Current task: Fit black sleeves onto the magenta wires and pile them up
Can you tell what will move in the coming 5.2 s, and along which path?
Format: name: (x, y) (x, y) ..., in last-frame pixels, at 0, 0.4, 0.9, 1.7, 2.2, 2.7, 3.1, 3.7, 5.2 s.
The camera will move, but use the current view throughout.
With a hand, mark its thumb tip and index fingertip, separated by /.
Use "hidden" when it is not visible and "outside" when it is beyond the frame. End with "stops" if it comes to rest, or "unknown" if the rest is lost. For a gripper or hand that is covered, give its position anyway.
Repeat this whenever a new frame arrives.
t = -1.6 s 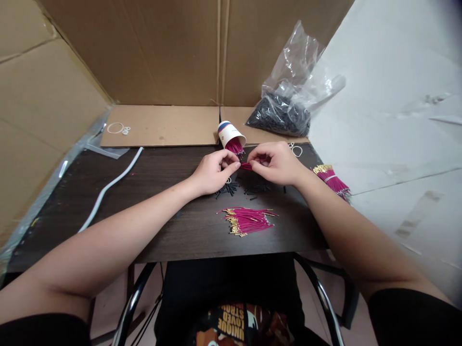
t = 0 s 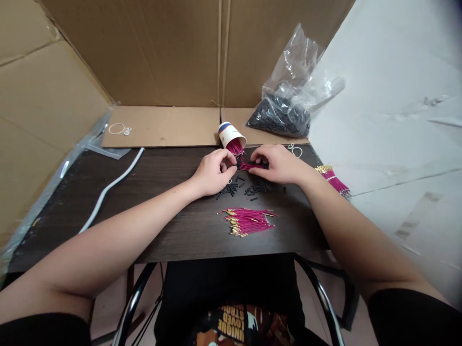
bunch of sleeved magenta wires: (247, 166) (245, 167) (243, 166) (243, 164) (243, 161) (240, 159) (238, 158) (234, 156) (258, 133)
left hand: (234, 169)/(233, 167) (234, 169)/(233, 167) (233, 167)/(233, 165) (233, 167)/(232, 165) (247, 167)/(244, 179) (255, 163)/(244, 170) (243, 159)/(240, 165) (239, 150)/(231, 158) (220, 148)/(240, 132)
right hand: (250, 171)/(254, 165) (250, 168)/(253, 171) (252, 167)/(250, 167) (250, 169)/(249, 166) (249, 167)/(250, 169) (245, 169)/(247, 172) (243, 165)/(243, 166) (239, 165)/(238, 173) (261, 144)/(255, 149)

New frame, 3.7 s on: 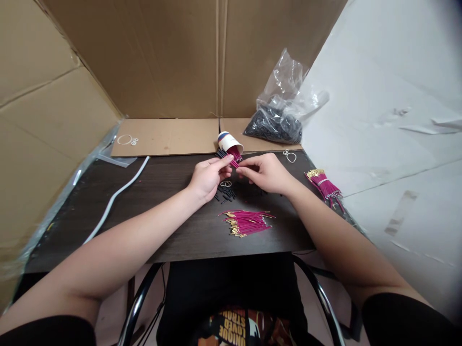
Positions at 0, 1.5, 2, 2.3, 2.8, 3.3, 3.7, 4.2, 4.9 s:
white paper cup: (230, 145) (231, 150) (229, 144) (235, 147) (240, 147) (246, 151) (245, 152) (244, 149) (242, 147)
bunch of sleeved magenta wires: (232, 161) (251, 143) (250, 142) (252, 146) (250, 151) (252, 153) (251, 154) (251, 150) hidden
left hand: (236, 156)/(229, 163) (220, 155)/(238, 140) (234, 155)/(235, 137) (240, 156)/(238, 139) (244, 158)/(240, 139) (249, 161)/(249, 143) (248, 161)/(249, 145) (247, 161)/(245, 141) (249, 158)/(242, 137)
right hand: (237, 170)/(237, 177) (257, 151)/(251, 155) (259, 150)/(255, 156) (259, 153)/(258, 162) (252, 159)/(255, 168) (248, 159)/(255, 169) (249, 156)/(250, 164) (253, 150)/(256, 147) (261, 144)/(262, 141)

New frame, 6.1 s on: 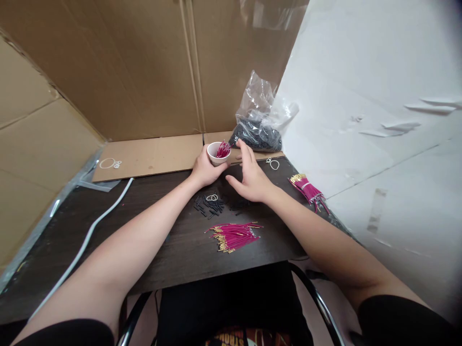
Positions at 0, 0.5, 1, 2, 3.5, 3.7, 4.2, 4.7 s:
white paper cup: (218, 154) (222, 157) (221, 157) (220, 155) (211, 151) stops
left hand: (228, 164)/(218, 148) (227, 164)/(228, 150) (228, 162)/(226, 149) (217, 167)/(224, 149) (205, 156)/(196, 143) (206, 157)/(196, 139) (208, 153)/(201, 144) (237, 165)/(231, 162)
right hand: (229, 176)/(238, 136) (232, 176)/(239, 137) (230, 178)/(229, 145) (229, 181)/(225, 159) (229, 191)/(228, 191) (223, 192)/(223, 191) (215, 197)/(215, 200) (227, 167)/(233, 169)

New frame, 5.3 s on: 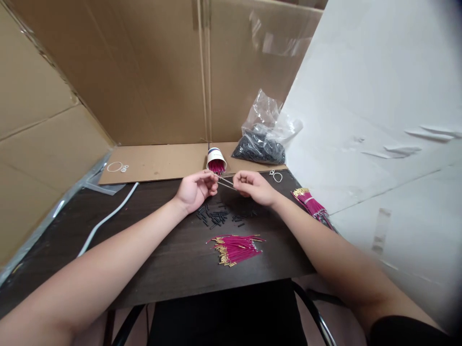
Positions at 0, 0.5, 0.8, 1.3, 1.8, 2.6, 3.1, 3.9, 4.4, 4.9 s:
white rubber band: (225, 183) (224, 185) (229, 181) (236, 176) (255, 177) stops
magenta wire: hidden hidden hidden hidden hidden (235, 243) (237, 222) (235, 186) (234, 187) (230, 189)
left hand: (212, 174)/(210, 179) (223, 185)/(225, 187) (220, 188)/(223, 189) (219, 190)/(222, 181) (219, 203)/(220, 201) (222, 193)/(221, 196) (222, 190)/(227, 187) (223, 187)/(225, 186) (223, 189)/(226, 188) (224, 190)/(228, 189)
right hand: (230, 186)/(237, 185) (228, 192)/(244, 196) (229, 189)/(240, 197) (251, 175)/(255, 177) (230, 236)/(236, 231) (228, 243)/(230, 236) (226, 217)/(229, 218) (231, 188)/(234, 191) stops

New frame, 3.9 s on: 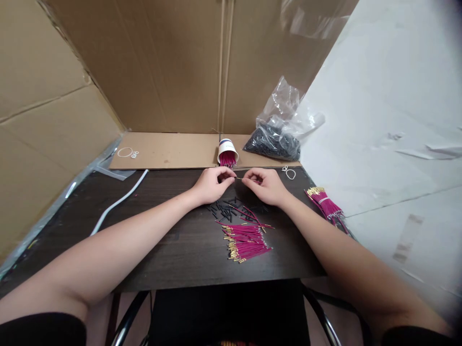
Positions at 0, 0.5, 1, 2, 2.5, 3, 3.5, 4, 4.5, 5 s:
magenta wire: (246, 180) (245, 181) (241, 182) (225, 171) hidden hidden hidden hidden hidden hidden
magenta wire: (251, 213) (251, 213) (251, 213) (251, 213) (251, 213) (254, 208) (257, 202) (246, 185) (241, 183) (242, 184)
magenta wire: hidden hidden hidden hidden hidden hidden hidden (251, 171) (248, 194) (250, 194)
left hand: (233, 180)/(235, 179) (234, 181)/(236, 181) (235, 183)/(238, 183) (231, 187)/(234, 174) (233, 196)/(239, 195) (236, 198)/(237, 199) (236, 195)/(236, 196) (234, 182)/(240, 180) (228, 174)/(231, 173) (230, 176)/(233, 177)
right hand: (242, 181)/(245, 184) (242, 182)/(244, 186) (243, 184)/(245, 186) (245, 180)/(245, 182) (247, 185)/(250, 187) (251, 208)/(251, 212) (246, 193)/(248, 192) (250, 175)/(248, 170) (251, 195)/(262, 203) (254, 194)/(266, 201)

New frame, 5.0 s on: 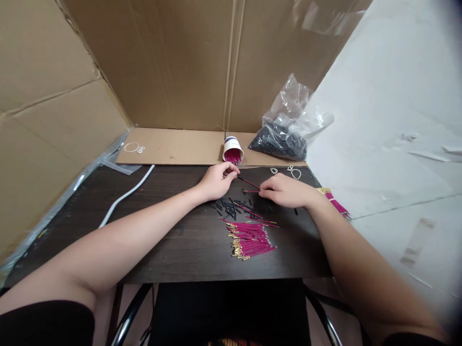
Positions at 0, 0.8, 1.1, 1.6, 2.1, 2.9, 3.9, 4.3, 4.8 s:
magenta wire: (255, 192) (264, 192) (266, 191) (261, 198) (255, 176) (252, 173) (250, 173) stops
left hand: (235, 174)/(238, 174) (237, 182)/(242, 181) (237, 184)/(243, 185) (241, 184)/(245, 184) (240, 171)/(239, 173) (239, 170)/(239, 173) (239, 168)/(238, 171) (239, 166)/(237, 170) (240, 170)/(239, 170)
right hand: (260, 192)/(272, 199) (270, 195)/(284, 198) (274, 194)/(285, 197) (268, 202)/(276, 208) (258, 178)/(271, 188) (258, 176)/(271, 185) (255, 177)/(265, 188) (251, 177)/(261, 188) (250, 178)/(260, 189)

